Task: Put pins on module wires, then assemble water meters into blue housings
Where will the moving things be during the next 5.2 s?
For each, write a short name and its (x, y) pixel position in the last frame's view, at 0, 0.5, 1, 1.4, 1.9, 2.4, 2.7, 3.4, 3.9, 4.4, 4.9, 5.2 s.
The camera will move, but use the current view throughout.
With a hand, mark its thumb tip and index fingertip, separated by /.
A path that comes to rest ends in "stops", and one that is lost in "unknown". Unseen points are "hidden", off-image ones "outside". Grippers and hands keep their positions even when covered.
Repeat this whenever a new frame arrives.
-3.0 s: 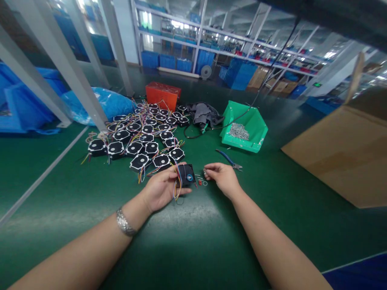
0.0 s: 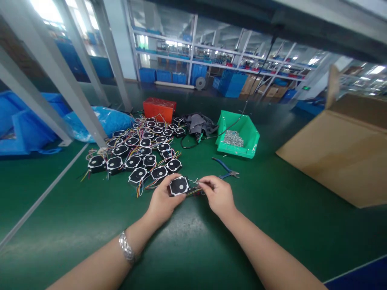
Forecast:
black and white module with colored wires: (179, 186) (186, 186) (186, 188) (186, 189) (188, 193) (187, 190) (182, 184) (184, 186) (188, 198) (191, 203) (188, 190) (188, 187)
left hand: (185, 194)/(181, 177) (190, 199)/(183, 178) (192, 193)/(186, 178) (190, 199)/(185, 181) (189, 197)/(188, 181) (188, 193)/(187, 180) (181, 185)/(179, 178) (181, 185)/(180, 180) (187, 193)/(188, 185) (189, 197)/(191, 189) (184, 186)/(186, 181) (184, 187)/(185, 179)
right hand: (200, 182)/(198, 184) (201, 183)/(196, 182) (204, 180)/(202, 182) (202, 177)/(203, 179) (198, 184)/(198, 184) (199, 185)/(192, 185) (203, 179)/(198, 176) (200, 187)/(199, 191) (201, 181)/(199, 182) (196, 187)/(190, 187) (208, 177)/(205, 176) (199, 187)/(199, 186)

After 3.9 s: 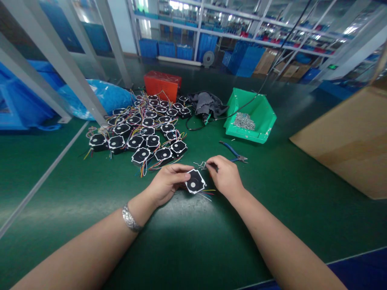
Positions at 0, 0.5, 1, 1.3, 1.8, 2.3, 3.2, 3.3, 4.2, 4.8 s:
black and white module with colored wires: (195, 181) (197, 186) (194, 173) (194, 170) (202, 189) (199, 203) (182, 182) (181, 181) (181, 178) (182, 177)
bunch of small metal pins: (200, 165) (200, 165) (200, 165) (200, 165) (200, 165) (200, 165) (200, 165) (200, 165) (227, 137) (241, 121)
left hand: (193, 176)/(194, 168) (196, 180)/(197, 173) (190, 169)/(192, 164) (190, 170)/(192, 162) (196, 185)/(196, 164) (196, 193)/(199, 167) (184, 167)/(186, 157) (183, 165)/(185, 156) (180, 162)/(184, 156) (180, 161)/(184, 155)
right hand: (208, 165)/(205, 166) (204, 170)/(197, 170) (216, 161)/(213, 160) (205, 171)/(205, 169) (211, 163)/(206, 159) (194, 184)/(192, 184) (229, 163)/(227, 164) (225, 167)/(223, 166) (194, 164)/(191, 166) (245, 129)/(240, 127)

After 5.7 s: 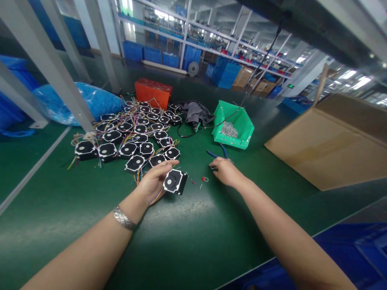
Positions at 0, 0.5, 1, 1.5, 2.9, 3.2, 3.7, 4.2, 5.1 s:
small red ring: (203, 179) (195, 183) hidden hidden hidden hidden hidden hidden hidden
small silver washer: (206, 180) (206, 180) (206, 180) (206, 180) (206, 180) (206, 180) (201, 189) (196, 160) hidden
right hand: (216, 172)/(209, 166) (197, 187)/(194, 182) (198, 183)/(194, 183) unknown

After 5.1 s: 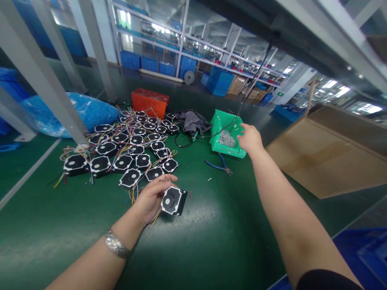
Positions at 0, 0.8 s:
right hand: (239, 138)/(238, 130) (223, 154)/(222, 155)

